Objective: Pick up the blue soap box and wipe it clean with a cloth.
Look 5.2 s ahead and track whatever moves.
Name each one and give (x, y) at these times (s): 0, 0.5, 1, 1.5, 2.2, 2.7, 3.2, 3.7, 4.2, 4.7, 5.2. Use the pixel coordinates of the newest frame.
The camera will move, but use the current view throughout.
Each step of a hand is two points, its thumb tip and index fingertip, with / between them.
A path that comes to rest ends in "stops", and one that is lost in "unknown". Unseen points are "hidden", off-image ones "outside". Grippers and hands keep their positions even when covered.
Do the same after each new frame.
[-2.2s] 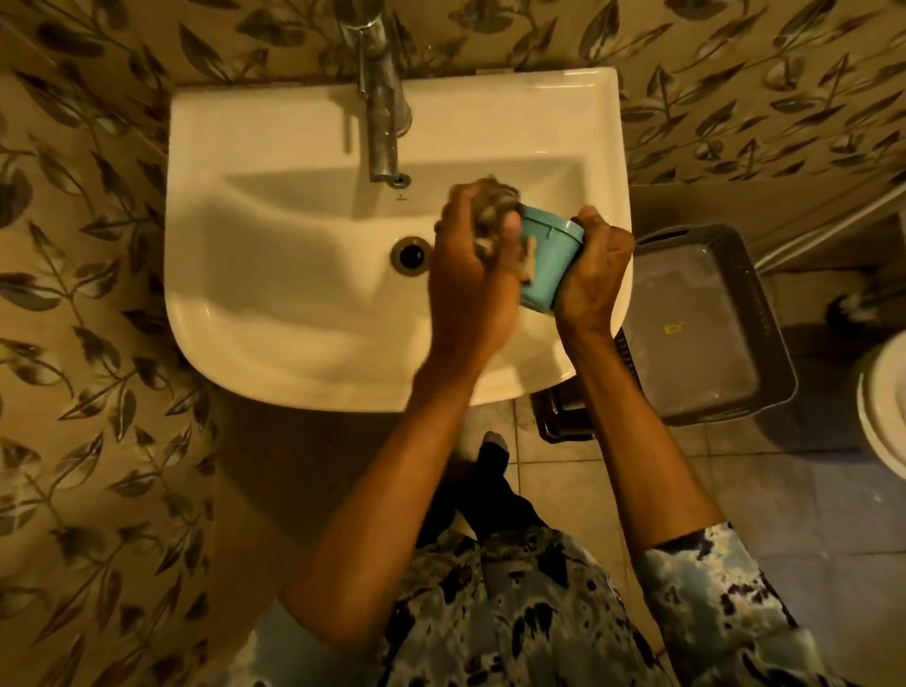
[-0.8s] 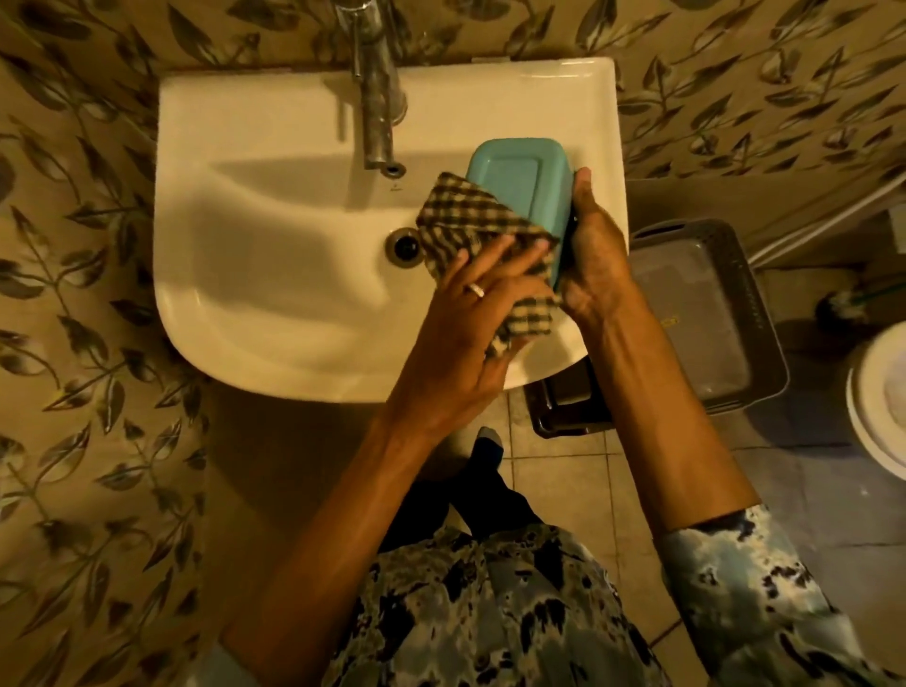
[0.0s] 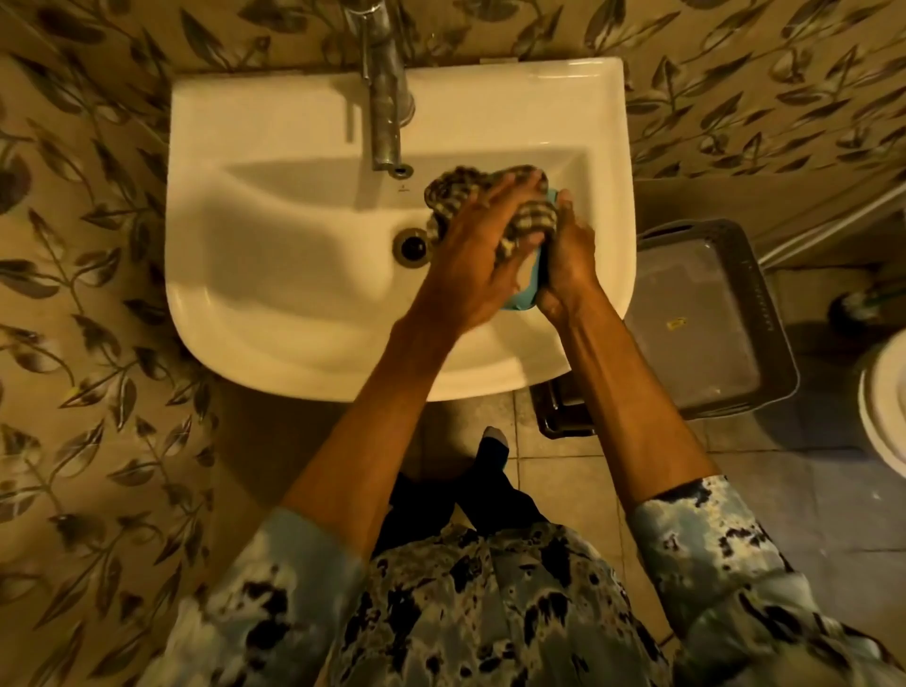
blue soap box: (529, 262) (536, 189) (511, 210) (513, 194) (522, 259) (536, 265) (511, 239) (510, 244) (557, 309) (562, 309) (523, 280)
checkered cloth: (484, 210) (487, 224) (477, 278) (440, 263) (447, 295) (507, 225) (567, 263) (565, 265) (564, 329) (549, 323) (571, 287)
left hand: (538, 233)/(535, 187) (540, 260)/(534, 220) (456, 248)/(442, 235) (402, 208)/(412, 219) (467, 268)/(447, 242) (531, 239)/(494, 218) (560, 283)/(558, 252) (574, 266)/(569, 255) (552, 323)/(564, 317) (536, 304)/(528, 292) (574, 299)/(570, 301)
right hand: (563, 200)/(517, 207) (586, 181)/(543, 192) (563, 153)/(538, 180) (487, 238)/(486, 233) (577, 198)/(539, 221) (571, 203)/(539, 228) (600, 204)/(564, 212) (603, 231)/(567, 247) (565, 239)/(549, 275) (585, 241)/(571, 255) (603, 231)/(579, 239)

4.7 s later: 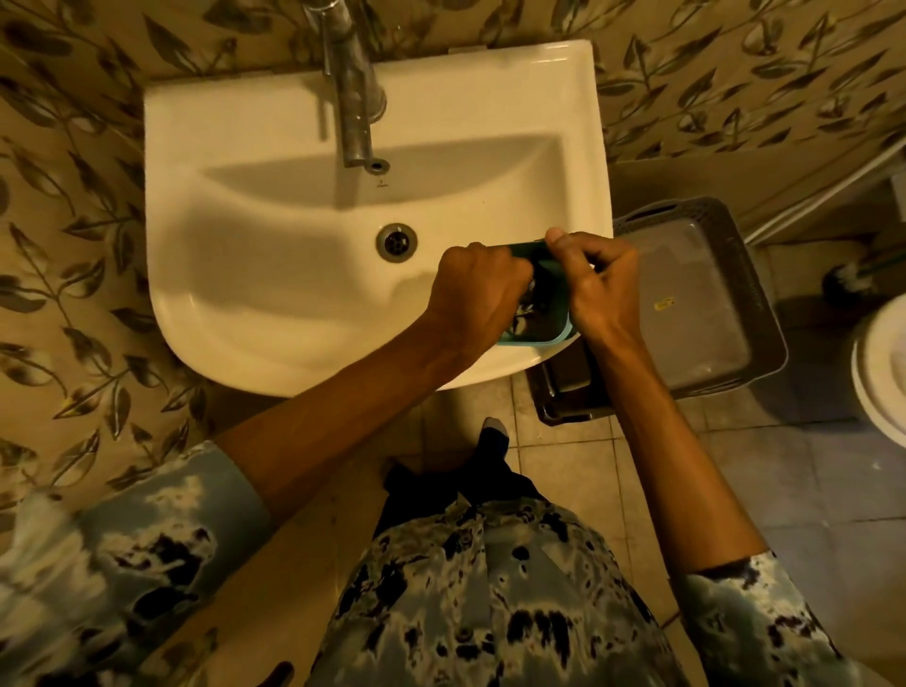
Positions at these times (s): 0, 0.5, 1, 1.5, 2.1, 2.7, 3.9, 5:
blue soap box: (535, 295) (496, 268) (548, 253) (499, 244) (495, 281) (450, 247) (512, 218) (482, 198)
checkered cloth: (527, 309) (544, 273) (530, 300) (548, 285) (453, 252) (490, 258) hidden (543, 224)
left hand: (512, 291)/(504, 279) (547, 284)/(545, 286) (486, 288)/(530, 268) (534, 265)/(560, 272) (494, 203)/(471, 216) (499, 227)/(516, 221) (521, 290)/(515, 258) (546, 187)/(574, 181)
right hand: (554, 225)/(540, 240) (571, 214)/(547, 224) (586, 177)/(573, 199) (578, 184)/(549, 207) (524, 260)/(526, 238) (533, 232)/(511, 221) (529, 133)/(522, 169) (588, 154)/(538, 154)

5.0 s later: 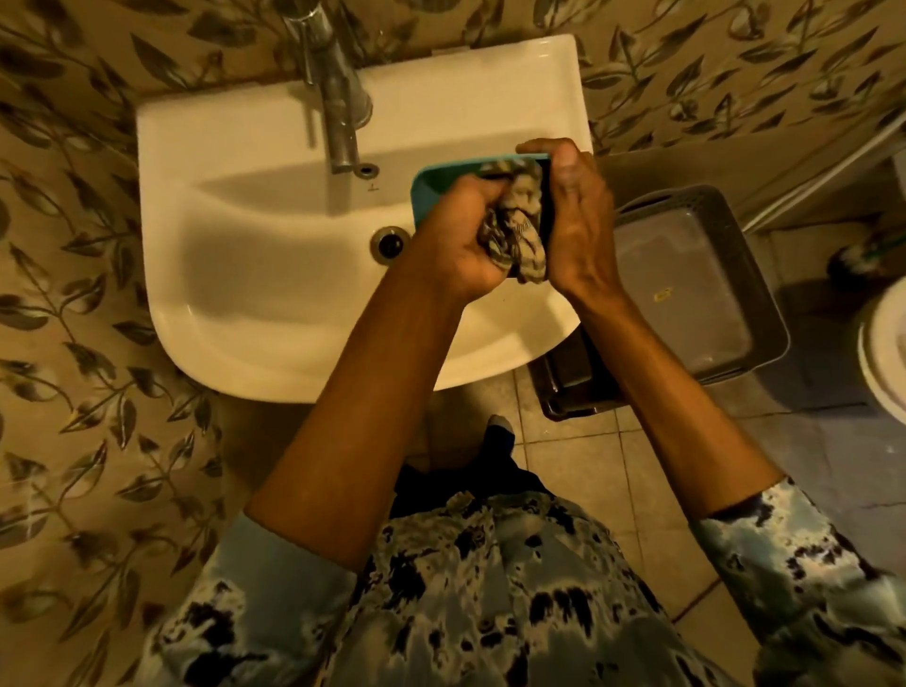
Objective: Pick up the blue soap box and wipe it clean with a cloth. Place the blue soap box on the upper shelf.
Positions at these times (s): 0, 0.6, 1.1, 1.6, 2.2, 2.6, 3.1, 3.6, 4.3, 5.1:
blue soap box: (467, 198) (478, 220) (480, 237) (499, 233) (441, 234) (412, 161) outside outside outside outside
checkered cloth: (515, 224) (535, 240) (535, 237) (317, 188) (273, 112) (189, 108) stops
left hand: (529, 185)/(556, 178) (527, 237)/(530, 227) (549, 258)/(550, 245) (299, 182)/(320, 156) (247, 93)/(211, 97) (343, 219)/(315, 133) outside outside outside (190, 128)/(191, 113)
right hand: (568, 151)/(520, 153) (571, 174)/(536, 196) (576, 197)/(540, 214) (573, 182)/(541, 199) (508, 182)/(483, 194) (486, 101)/(441, 134) outside outside outside outside

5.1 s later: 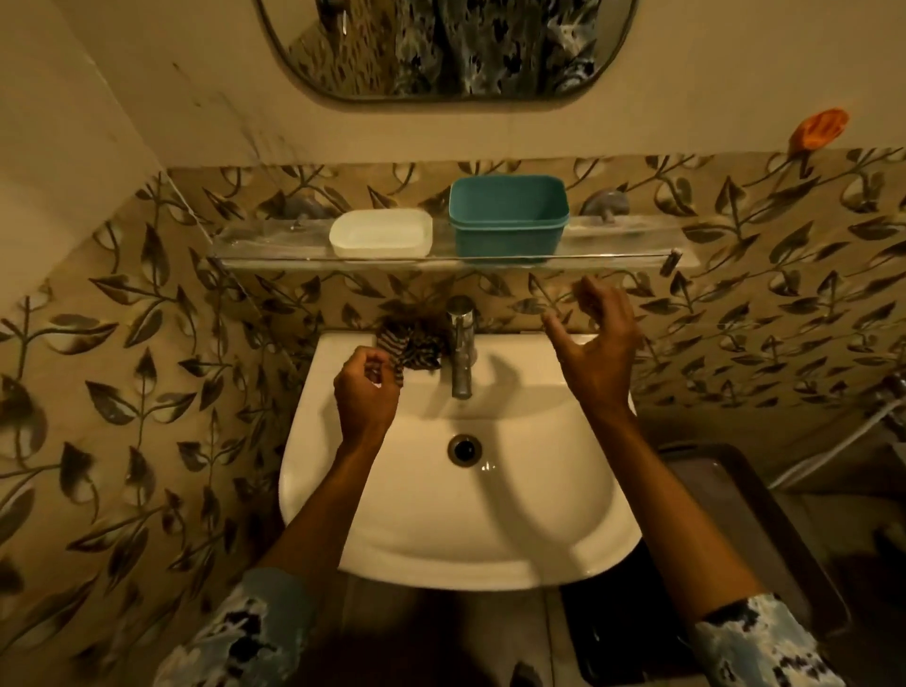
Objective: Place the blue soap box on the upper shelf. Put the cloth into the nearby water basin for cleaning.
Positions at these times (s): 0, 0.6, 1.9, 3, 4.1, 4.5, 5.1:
checkered cloth: (412, 348) (410, 344) (450, 391) (797, 454) (791, 436) (749, 508) (734, 535)
left hand: (384, 364)/(389, 357) (398, 359)/(385, 346) (408, 379)/(422, 385) (823, 314)/(810, 343) (731, 409)/(721, 404) (722, 557)/(723, 556) (708, 599)/(711, 589)
right hand: (545, 314)/(580, 280) (501, 461)/(516, 429) (520, 372)/(508, 354) (870, 450)/(856, 435) (818, 436)/(815, 434) (798, 559)/(786, 549) (742, 605)/(745, 600)

